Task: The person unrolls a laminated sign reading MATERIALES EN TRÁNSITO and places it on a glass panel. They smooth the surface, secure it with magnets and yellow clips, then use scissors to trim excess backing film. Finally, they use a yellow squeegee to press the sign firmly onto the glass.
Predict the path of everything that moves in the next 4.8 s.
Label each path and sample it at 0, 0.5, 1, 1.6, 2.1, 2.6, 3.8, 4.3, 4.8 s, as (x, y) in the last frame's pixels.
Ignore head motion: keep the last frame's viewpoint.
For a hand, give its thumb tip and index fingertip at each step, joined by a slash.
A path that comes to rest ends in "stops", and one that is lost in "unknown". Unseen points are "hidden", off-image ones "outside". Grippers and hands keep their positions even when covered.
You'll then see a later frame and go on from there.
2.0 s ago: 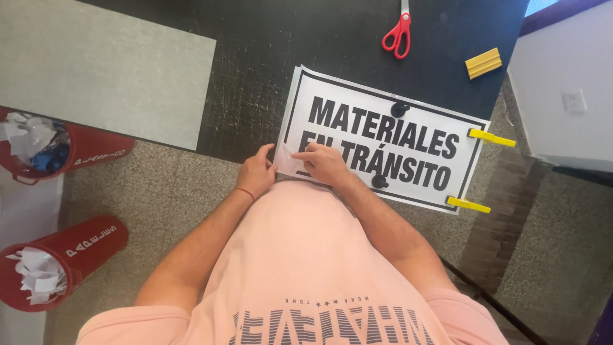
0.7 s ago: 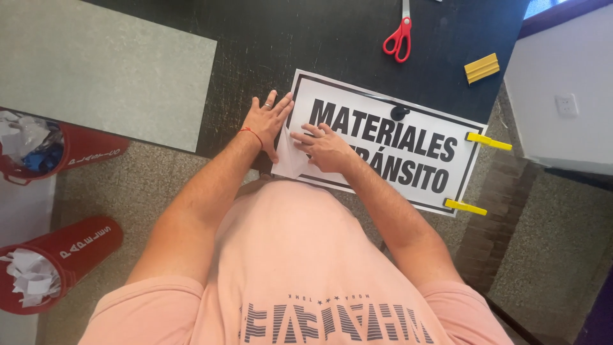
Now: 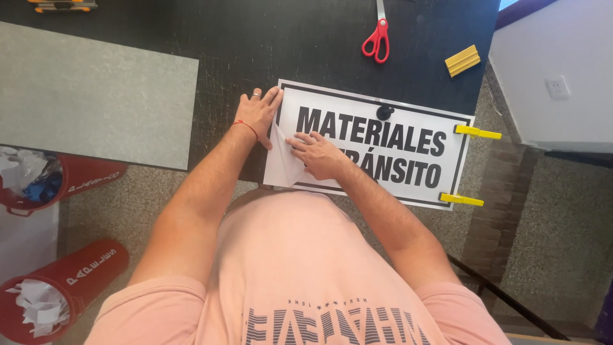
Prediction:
MATERIALES EN TRÁNSITO sign: (369, 145) (368, 144) (368, 142) (368, 143) (370, 144) (375, 147) (378, 146) stops
left hand: (267, 150)/(282, 93) (261, 145)/(278, 81) (272, 132)/(277, 80) (272, 129)/(279, 74) (271, 130)/(277, 77) (273, 130)/(281, 82) (274, 173)/(284, 117) stops
right hand: (308, 171)/(294, 153) (311, 172)/(301, 153) (314, 173)/(308, 155) (314, 173)/(308, 155) (315, 177)/(313, 158) (317, 182)/(318, 161) (314, 166)/(324, 126) (331, 169)/(344, 130) (350, 171)/(362, 134)

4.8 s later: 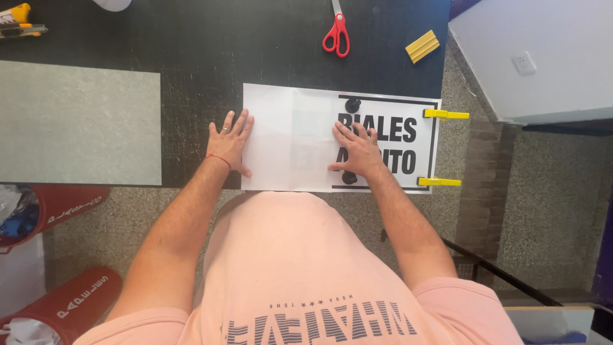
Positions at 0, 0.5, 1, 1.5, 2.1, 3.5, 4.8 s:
red-handled scissors: (338, 23) (338, 23) (337, 22) (329, 31) (327, 154) (323, 211) (291, 217)
white backing paper strip: (267, 137) (267, 137) (267, 137) (267, 137) (267, 137) (258, 139) (262, 201)
left hand: (248, 179)/(253, 121) (252, 180)/(249, 140) (253, 177)/(246, 161) (250, 171)/(244, 157) (250, 180)/(248, 139) (254, 183)/(237, 166) (251, 184)/(249, 190)
right hand: (327, 169)/(334, 131) (336, 115)/(339, 109) (329, 40)/(337, 39) (332, 57)/(332, 49) (323, 170)/(331, 147) (311, 233)/(326, 206) (281, 218)/(288, 217)

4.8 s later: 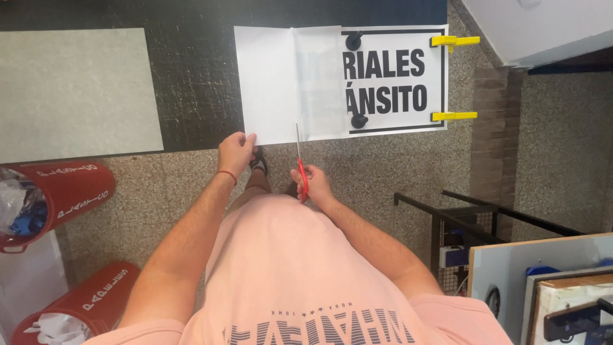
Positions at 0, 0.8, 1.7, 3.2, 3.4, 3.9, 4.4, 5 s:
red-handled scissors: (301, 166) (300, 158) (295, 132) (290, 66) (288, 56) (381, 78) (402, 85) (401, 86)
white backing paper strip: (267, 85) (268, 84) (265, 84) (262, 82) (263, 83) (262, 81) (229, 64) outside
left hand: (254, 136)/(253, 144) (254, 139)/(245, 115) (254, 139)/(245, 117) (269, 119)/(289, 102) (272, 115)/(291, 101) (264, 112)/(290, 94) (240, 89)/(254, 73) (255, 33)/(257, 17)
right hand: (291, 170)/(297, 170) (288, 163)/(301, 166) (280, 133)/(297, 141) (274, 62)/(291, 77) (272, 53)/(289, 68) (363, 92)/(384, 84) (404, 107)/(410, 89) (354, 103)/(357, 74)

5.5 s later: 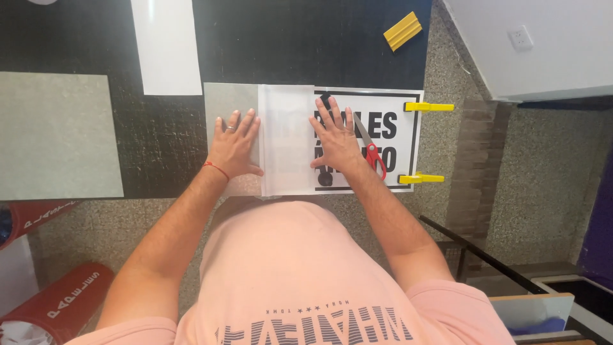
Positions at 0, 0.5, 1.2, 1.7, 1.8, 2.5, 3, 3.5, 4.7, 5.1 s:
yellow squeegee: (402, 31) (402, 31) (402, 31) (402, 31) (402, 31) (402, 31) (402, 31) (402, 31) (310, 140) (298, 140)
left hand: (260, 176)/(259, 121) (260, 175)/(259, 120) (260, 174)/(259, 121) (259, 174)/(258, 121) (259, 175)/(258, 121) (256, 169)/(251, 118) (241, 138)/(236, 126) (231, 142)/(233, 131) stops
right hand: (313, 168)/(311, 120) (312, 169)/(312, 120) (297, 173)/(296, 119) (299, 175)/(293, 127) (299, 175)/(294, 124) (268, 182)/(262, 124) (233, 184)/(230, 123) (385, 53)/(390, 53) (308, 141)/(314, 137) (292, 138)/(303, 146)

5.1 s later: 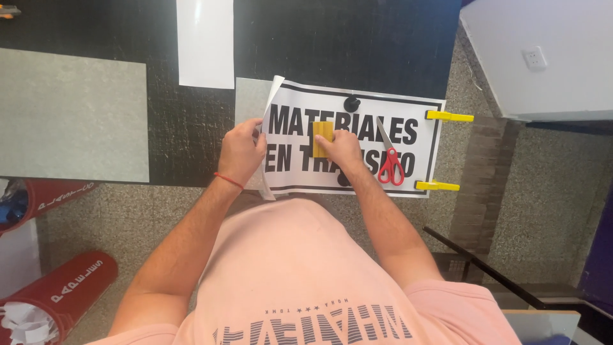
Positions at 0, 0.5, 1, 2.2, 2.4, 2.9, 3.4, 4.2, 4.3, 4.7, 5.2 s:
MATERIALES EN TRÁNSITO sign: (351, 141) (351, 141) (349, 142) (345, 138) (344, 138) (345, 138) (345, 138) (343, 138) (343, 137) (342, 137) (338, 136)
yellow squeegee: (323, 139) (299, 138) (305, 130) (290, 86) (305, 80) (284, 144) (277, 194) (277, 114) (273, 106) (271, 86) (271, 137)
left hand: (261, 135)/(261, 121) (262, 133)/(262, 121) (259, 134)/(258, 121) (255, 133)/(254, 120) (254, 133)/(253, 120) (253, 135)/(253, 121) (252, 134)/(252, 121) (251, 134)/(249, 121) (250, 134)/(248, 121) (247, 134)/(245, 121) (245, 137)/(242, 122)
right hand: (317, 137)/(326, 146) (292, 135)/(305, 147) (301, 132)/(304, 131) (300, 90)/(291, 76) (305, 86)/(309, 80) (285, 151)/(295, 146) (282, 194)/(286, 189) (280, 121)/(272, 106) (278, 113)/(270, 98) (278, 94)/(271, 79) (277, 141)/(266, 128)

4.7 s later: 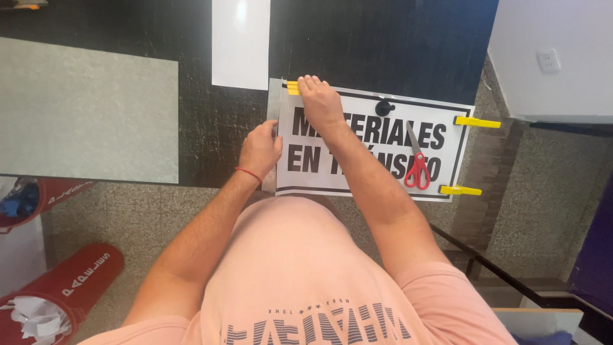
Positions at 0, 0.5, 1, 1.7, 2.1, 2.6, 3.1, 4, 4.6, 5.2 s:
yellow squeegee: (300, 87) (298, 139) (284, 96) (300, 97) (290, 182) (293, 150) (301, 137) (278, 142) (278, 127) (293, 103)
left hand: (279, 138)/(275, 124) (276, 140)/(272, 125) (276, 141)/(271, 124) (274, 142)/(269, 124) (273, 143)/(270, 124) (269, 143)/(264, 128) (265, 144)/(261, 129) (244, 141)/(240, 125) (244, 138)/(237, 119) (245, 138)/(235, 119)
right hand: (306, 95)/(300, 81) (303, 143)/(293, 130) (288, 101)/(281, 87) (297, 103)/(310, 104) (292, 187)/(300, 182) (288, 148)/(302, 156) (292, 143)/(304, 154) (274, 141)/(286, 153) (273, 118)/(281, 132) (282, 93)/(290, 107)

